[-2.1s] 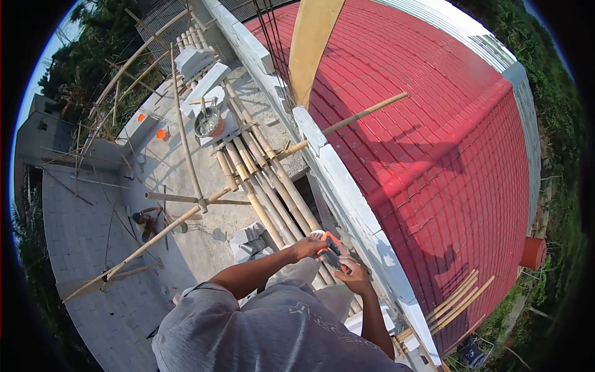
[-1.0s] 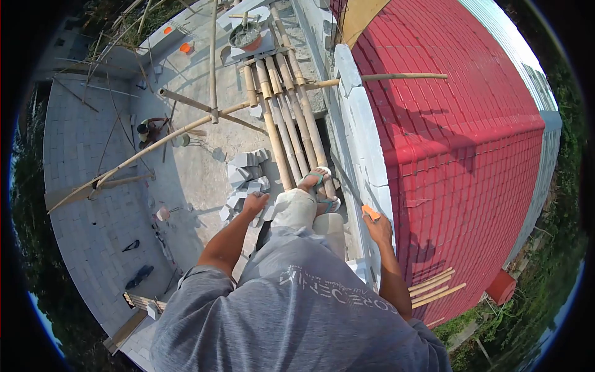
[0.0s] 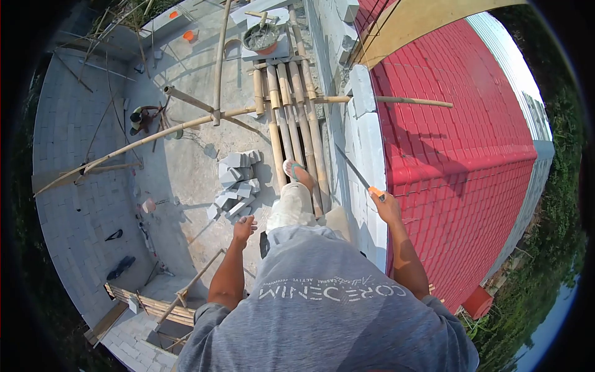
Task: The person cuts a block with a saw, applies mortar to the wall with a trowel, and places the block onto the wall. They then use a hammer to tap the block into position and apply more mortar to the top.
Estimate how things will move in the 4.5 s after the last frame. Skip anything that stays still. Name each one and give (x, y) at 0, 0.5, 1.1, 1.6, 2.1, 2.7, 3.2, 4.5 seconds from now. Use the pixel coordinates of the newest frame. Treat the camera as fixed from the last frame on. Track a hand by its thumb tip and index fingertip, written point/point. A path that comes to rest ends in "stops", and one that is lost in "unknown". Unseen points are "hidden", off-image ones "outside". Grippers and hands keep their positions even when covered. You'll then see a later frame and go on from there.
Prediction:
hand saw with orange handle: (359, 175) (360, 154) (343, 131) (345, 115) (338, 83) (321, 65) (319, 69) (313, 57)
hammer with wooden handle: (262, 16) (262, 16) (262, 16) (262, 16) (262, 16) (262, 16) (263, 19) (264, 3)
left hand: (252, 213)/(254, 216) (232, 194)/(233, 198) (226, 153)/(228, 158) (215, 102)/(217, 109) (227, 64)/(229, 69) (248, 17)/(247, 21) (257, 18)/(257, 12) (257, 17)/(244, 19)
right hand: (371, 191)/(380, 195) (370, 167)/(374, 169) (355, 145)/(354, 146) (348, 121)/(349, 126) (344, 94)/(347, 101) (328, 77)/(328, 82) (323, 77)/(324, 79) (309, 65)/(311, 69)

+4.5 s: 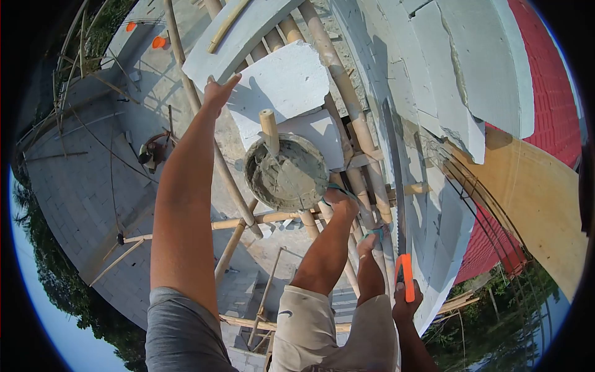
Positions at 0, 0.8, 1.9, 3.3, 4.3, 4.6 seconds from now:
hand saw with orange handle: (399, 195) (381, 182) (428, 251) (410, 243) (410, 248) (409, 243)
white lightweight concrete block: (277, 84) (288, 86) (412, 215) (387, 194) (384, 195) (381, 191)
left hand: (241, 73)/(214, 77) (236, 75)/(243, 78) (375, 214)/(404, 208) (364, 176)/(350, 176) (361, 180)/(345, 190) (353, 179)/(335, 180)
right hand: (398, 284)/(401, 285) (382, 227)/(387, 223) (412, 296)/(410, 297) stops

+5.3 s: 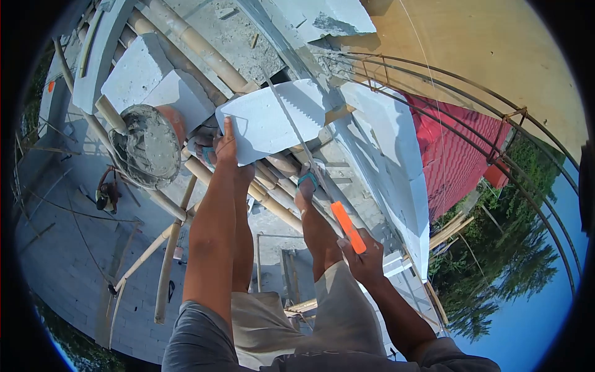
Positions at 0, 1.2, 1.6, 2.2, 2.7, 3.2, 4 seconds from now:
hand saw with orange handle: (314, 166) (300, 170) (293, 167) (285, 153) (279, 133) (271, 110) (293, 168)
left hand: (227, 119)/(240, 134) (258, 142)/(221, 99) (257, 146)/(230, 96) stops
right hand: (339, 239)/(347, 236) (328, 241)/(333, 239) (316, 246)/(325, 243) (298, 213)/(309, 207) (291, 186)/(301, 185) (281, 150)/(293, 150) (307, 228)/(318, 217)

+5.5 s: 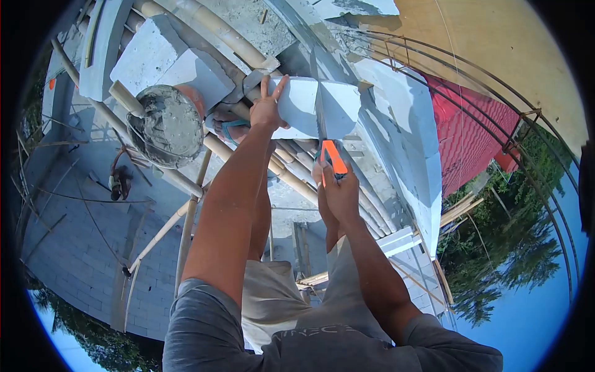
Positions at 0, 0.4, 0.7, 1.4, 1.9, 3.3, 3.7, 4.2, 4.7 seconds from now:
hand saw with orange handle: (322, 116) (304, 110) (299, 109) (314, 128) (310, 110) (307, 95) (294, 80) (308, 102) (323, 119)
white lightweight concrete block: (307, 108) (292, 92) (292, 89) (289, 89) (272, 64) (271, 57) stops
left hand: (284, 126)/(288, 75) (278, 121)/(254, 76) (277, 112)/(269, 65) (273, 98)/(249, 63) (257, 72)/(236, 38) (242, 22)/(232, 35) stops
right hand: (325, 167)/(332, 163) (314, 159)/(327, 154) (310, 156)/(325, 153) (330, 188)/(340, 186) (331, 179)/(340, 177) (335, 151)/(344, 145) (319, 123)/(330, 116) (333, 164)/(342, 150) (350, 182)/(358, 173)

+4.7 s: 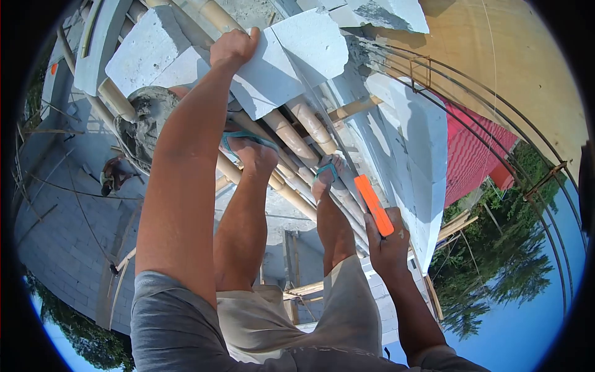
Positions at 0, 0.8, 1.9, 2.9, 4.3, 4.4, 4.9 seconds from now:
hand saw with orange handle: (339, 143) (316, 100) (340, 151) (353, 160) (167, 55) stops
white lightweight concrete block: (282, 64) (283, 65) (282, 64) (263, 79) (271, 173) (273, 170) (293, 171)
left hand: (253, 26)/(240, 40) (253, 25)/(240, 39) (253, 33)/(238, 43) (277, 51)/(243, 41) (287, 176)/(274, 142) (288, 179)/(277, 140) (302, 173)/(306, 143)
right hand: (364, 216)/(373, 206) (340, 152)/(355, 149) (368, 222)/(375, 221) (373, 246)/(377, 242) (210, 65)/(213, 47) (211, 56)/(212, 40) (123, 191)/(111, 184)

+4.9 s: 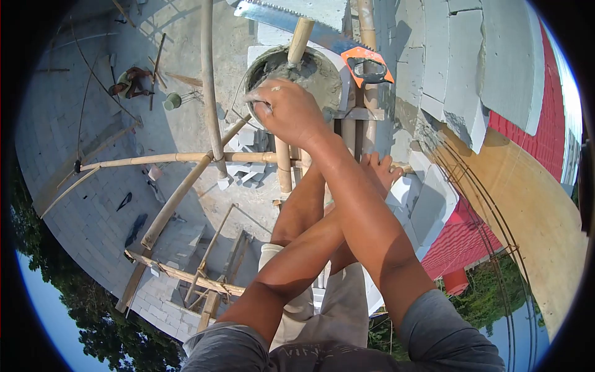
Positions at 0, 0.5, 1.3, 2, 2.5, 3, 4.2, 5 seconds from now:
white lightweight concrete block: (377, 186) (360, 183) (365, 191) (371, 197) (372, 197) (374, 195) (350, 188) hidden
trowel with wooden handle: (296, 56) (299, 104) (308, 106) (425, 149) (472, 159) (475, 170) (331, 120) (485, 115)
left hand: (383, 191)/(394, 175) (399, 188)/(401, 175) (391, 196)/(400, 180) (373, 207)/(390, 184) (370, 207)/(389, 186) (371, 208)/(389, 185) (370, 201)/(378, 177) (380, 183)/(380, 173)
right hand: (265, 107)/(251, 91) (320, 112)/(322, 81) (320, 126)/(330, 120) (421, 190)/(418, 177) (462, 168)/(472, 169) (458, 178)/(466, 182) (353, 161)/(353, 145) (478, 88)/(476, 106)

